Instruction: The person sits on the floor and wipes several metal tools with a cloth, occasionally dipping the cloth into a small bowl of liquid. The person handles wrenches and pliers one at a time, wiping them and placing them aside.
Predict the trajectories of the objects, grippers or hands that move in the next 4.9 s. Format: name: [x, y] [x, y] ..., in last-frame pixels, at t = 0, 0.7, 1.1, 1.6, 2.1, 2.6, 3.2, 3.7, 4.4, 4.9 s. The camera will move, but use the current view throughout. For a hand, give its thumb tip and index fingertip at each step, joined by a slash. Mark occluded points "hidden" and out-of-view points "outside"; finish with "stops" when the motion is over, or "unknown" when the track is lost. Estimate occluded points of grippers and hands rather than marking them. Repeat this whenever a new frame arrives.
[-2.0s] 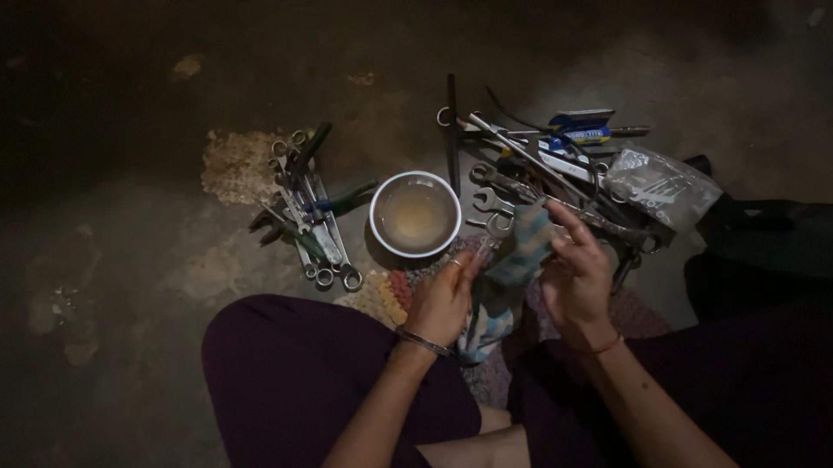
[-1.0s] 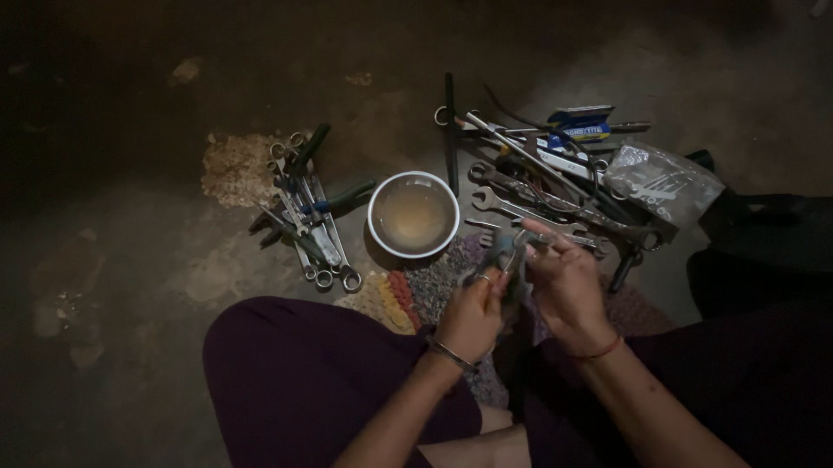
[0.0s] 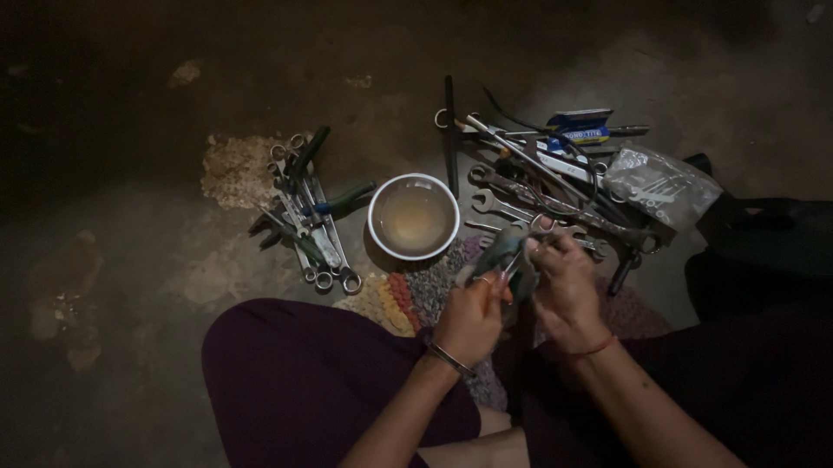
blue and white checked cloth: [510, 270] [506, 263] [499, 263] [508, 288] [513, 267] [514, 268] [516, 268] [508, 271] [498, 293] [510, 283]
left hand: [501, 283]/[504, 297] [496, 274]/[505, 305] [488, 274]/[500, 297] [493, 269]/[510, 291] [508, 276]/[511, 292] [505, 284]/[506, 296] [507, 276]/[513, 296] [514, 271]/[515, 290] [465, 251]/[470, 261] [471, 261]/[469, 254]
right hand: [533, 241]/[537, 221] [538, 243]/[541, 205] [531, 244]/[536, 220] [509, 258]/[529, 227] [545, 241]/[561, 211] [544, 251]/[561, 226] [542, 254]/[560, 218] [522, 260]/[539, 232] [501, 277]/[528, 236] [551, 243]/[564, 209]

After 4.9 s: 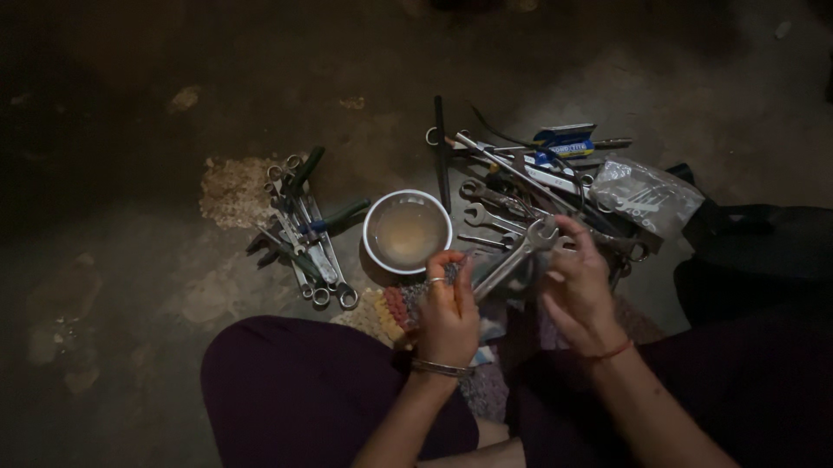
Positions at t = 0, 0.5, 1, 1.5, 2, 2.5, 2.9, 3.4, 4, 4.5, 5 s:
silver open-ended wrench: [501, 272] [500, 279] [502, 282] [496, 275] [501, 283] [499, 284] [492, 289] [492, 280] [496, 280] [459, 284] [463, 293]
blue and white checked cloth: [504, 289] [505, 291] [508, 293] [482, 285] [510, 291] [507, 281] [489, 284] [500, 292] [491, 295] [464, 325] [477, 332]
left hand: [465, 267]/[463, 261] [469, 278]/[471, 264] [469, 277]/[467, 257] [454, 271]/[443, 246] [472, 281]/[465, 256] [469, 270]/[464, 250] [468, 278]/[463, 268] [469, 275]/[470, 263] [454, 266]/[445, 257] [441, 253]/[438, 264] [463, 267]/[458, 270]
right hand: [543, 249]/[555, 216] [509, 268]/[525, 237] [540, 259]/[560, 226] [481, 298]/[498, 257] [528, 259]/[544, 233] [532, 258]/[542, 236] [501, 282]/[510, 251] [531, 256]/[545, 227] [498, 277]/[508, 252] [470, 306]/[468, 275] [469, 293]/[470, 260]

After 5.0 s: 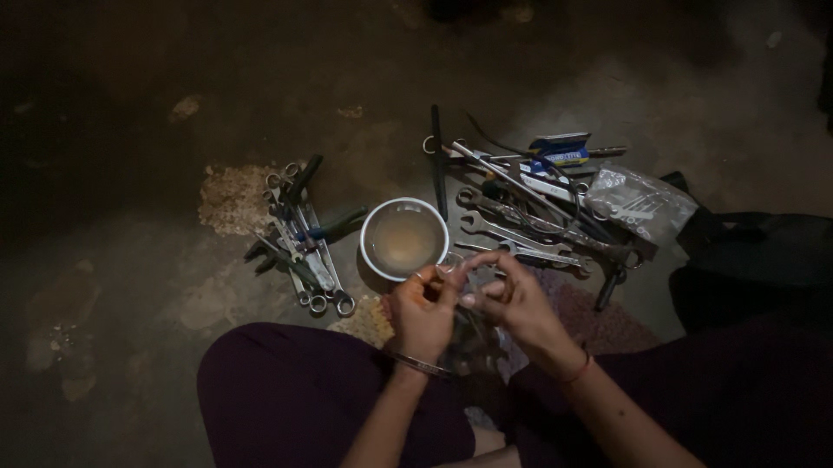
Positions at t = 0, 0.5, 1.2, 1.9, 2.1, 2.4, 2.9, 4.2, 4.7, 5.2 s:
silver open-ended wrench: [459, 299] [463, 288] [446, 268] [507, 289] [502, 283] [504, 286] [495, 284] [466, 282] [465, 287] [483, 292]
blue and white checked cloth: [474, 338] [470, 327] [491, 305] [493, 285] [489, 278] [503, 288] [504, 301] [494, 299] [484, 304] [504, 310]
left hand: [460, 273]/[455, 277] [431, 269]/[422, 266] [431, 265]/[424, 288] [499, 290]/[494, 305] [487, 289]/[484, 307] [498, 287]/[495, 297] [479, 285]/[475, 306] [453, 277]/[442, 304] [453, 276]/[445, 302] [477, 286]/[467, 305]
right hand: [466, 299]/[467, 267] [491, 298]/[488, 271] [543, 256]/[530, 240] [519, 270]/[521, 261] [506, 283]/[528, 258] [518, 253]/[518, 256] [512, 265]/[533, 221] [523, 265]/[544, 229] [512, 279]/[515, 237] [518, 269]/[517, 282]

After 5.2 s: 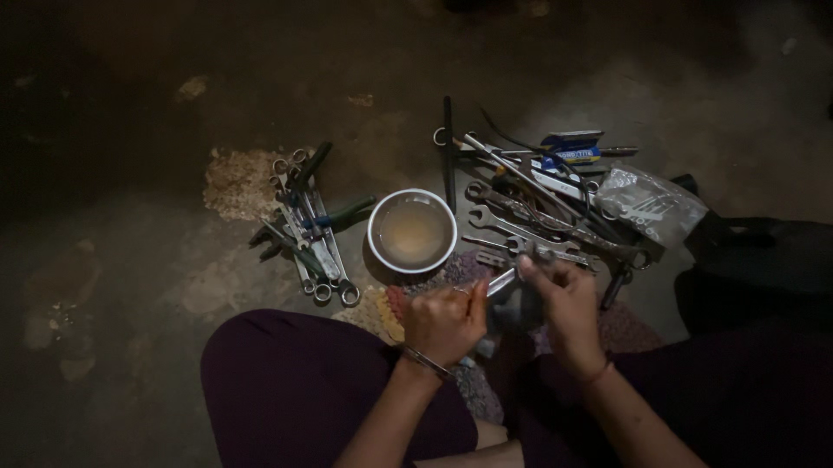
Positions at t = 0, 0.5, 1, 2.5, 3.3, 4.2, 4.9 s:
blue and white checked cloth: [512, 306] [505, 307] [502, 311] [502, 313] [509, 310] [499, 318] [506, 314]
left hand: [487, 281]/[475, 300] [471, 281]/[459, 308] [467, 278]/[457, 303] [474, 283]/[467, 305] [501, 292]/[469, 331] [489, 295]/[455, 314] [498, 301]/[463, 323]
right hand: [528, 266]/[526, 278] [521, 270]/[520, 271] [507, 280]/[513, 273] [520, 261]/[518, 269] [521, 255]/[519, 277] [508, 270]/[499, 269] [524, 269]/[511, 249]

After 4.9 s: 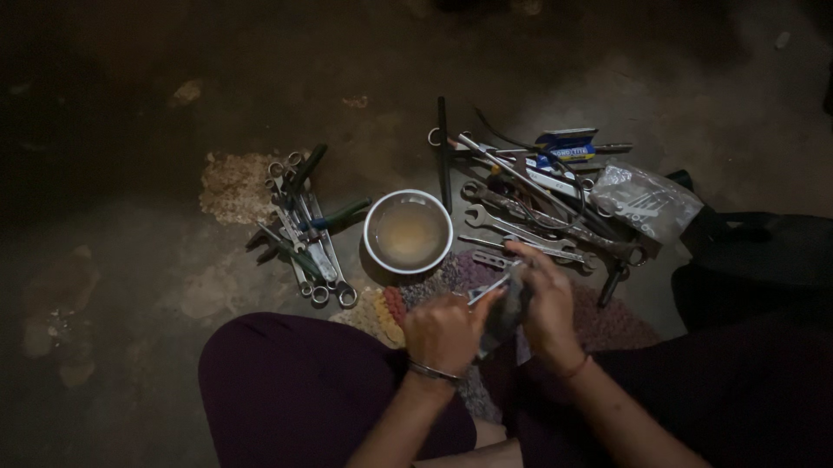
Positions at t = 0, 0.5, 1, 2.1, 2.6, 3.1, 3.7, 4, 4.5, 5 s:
silver open-ended wrench: [480, 295] [481, 294] [483, 294] [501, 295] [472, 285] [479, 280] [484, 284] [489, 285] [472, 288] [470, 288]
blue and white checked cloth: [504, 312] [502, 313] [509, 312] [513, 288] [479, 261] [488, 277] [499, 308] [505, 306] [486, 306] [477, 318]
left hand: [495, 299]/[460, 321] [493, 297]/[460, 324] [498, 294]/[462, 319] [497, 293]/[499, 329] [462, 270]/[476, 309] [474, 276]/[470, 319] [477, 286]/[472, 319] [483, 287]/[476, 323] [479, 288]/[468, 312] [466, 286]/[467, 311]
right hand: [521, 267]/[509, 247] [523, 261]/[516, 246] [532, 250]/[522, 261] [533, 261]/[528, 251] [481, 285]/[485, 244] [481, 291]/[499, 246] [500, 276]/[508, 264] [520, 257]/[519, 251] [485, 278]/[481, 237] [471, 294]/[480, 242]

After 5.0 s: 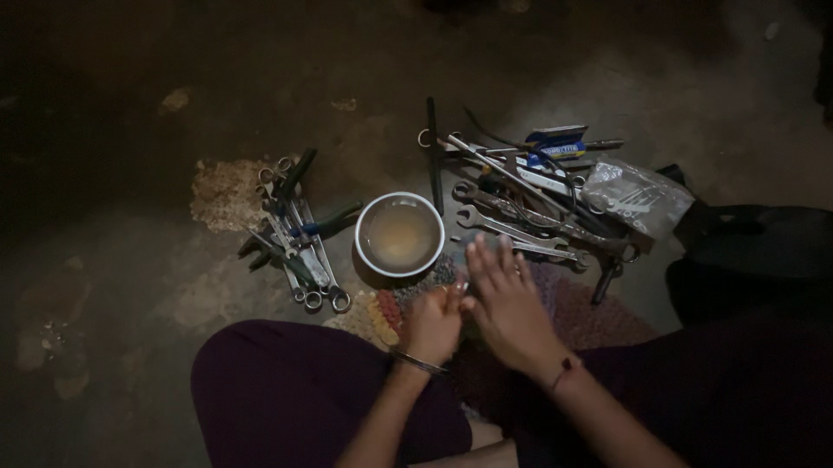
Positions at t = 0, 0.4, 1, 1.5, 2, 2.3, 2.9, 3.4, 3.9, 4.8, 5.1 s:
silver open-ended wrench: [463, 289] [456, 295] [456, 290] [449, 286] [444, 290] [447, 288] [451, 284] [458, 296] [472, 302] [472, 294] [455, 281]
blue and white checked cloth: [470, 319] [482, 321] [479, 265] [478, 273] [473, 276] [462, 270] [469, 293] [480, 305] [497, 302] [500, 317] [485, 307]
left hand: [459, 287]/[461, 312] [468, 298]/[462, 311] [461, 297]/[455, 308] [441, 265]/[450, 289] [441, 284]/[416, 259] [421, 274]/[448, 307] [440, 265]/[449, 311] [466, 303]/[446, 319] [475, 296]/[469, 318] [473, 278]/[474, 312] [465, 274]/[461, 297]
right hand: [464, 295]/[472, 242] [471, 274]/[477, 227] [465, 278]/[467, 236] [454, 316]/[454, 270] [448, 325]/[445, 279] [458, 297]/[456, 252] [487, 291]/[455, 248] [483, 293]/[472, 270] [497, 272]/[483, 255] [497, 271]/[496, 246] [495, 301]/[477, 255]

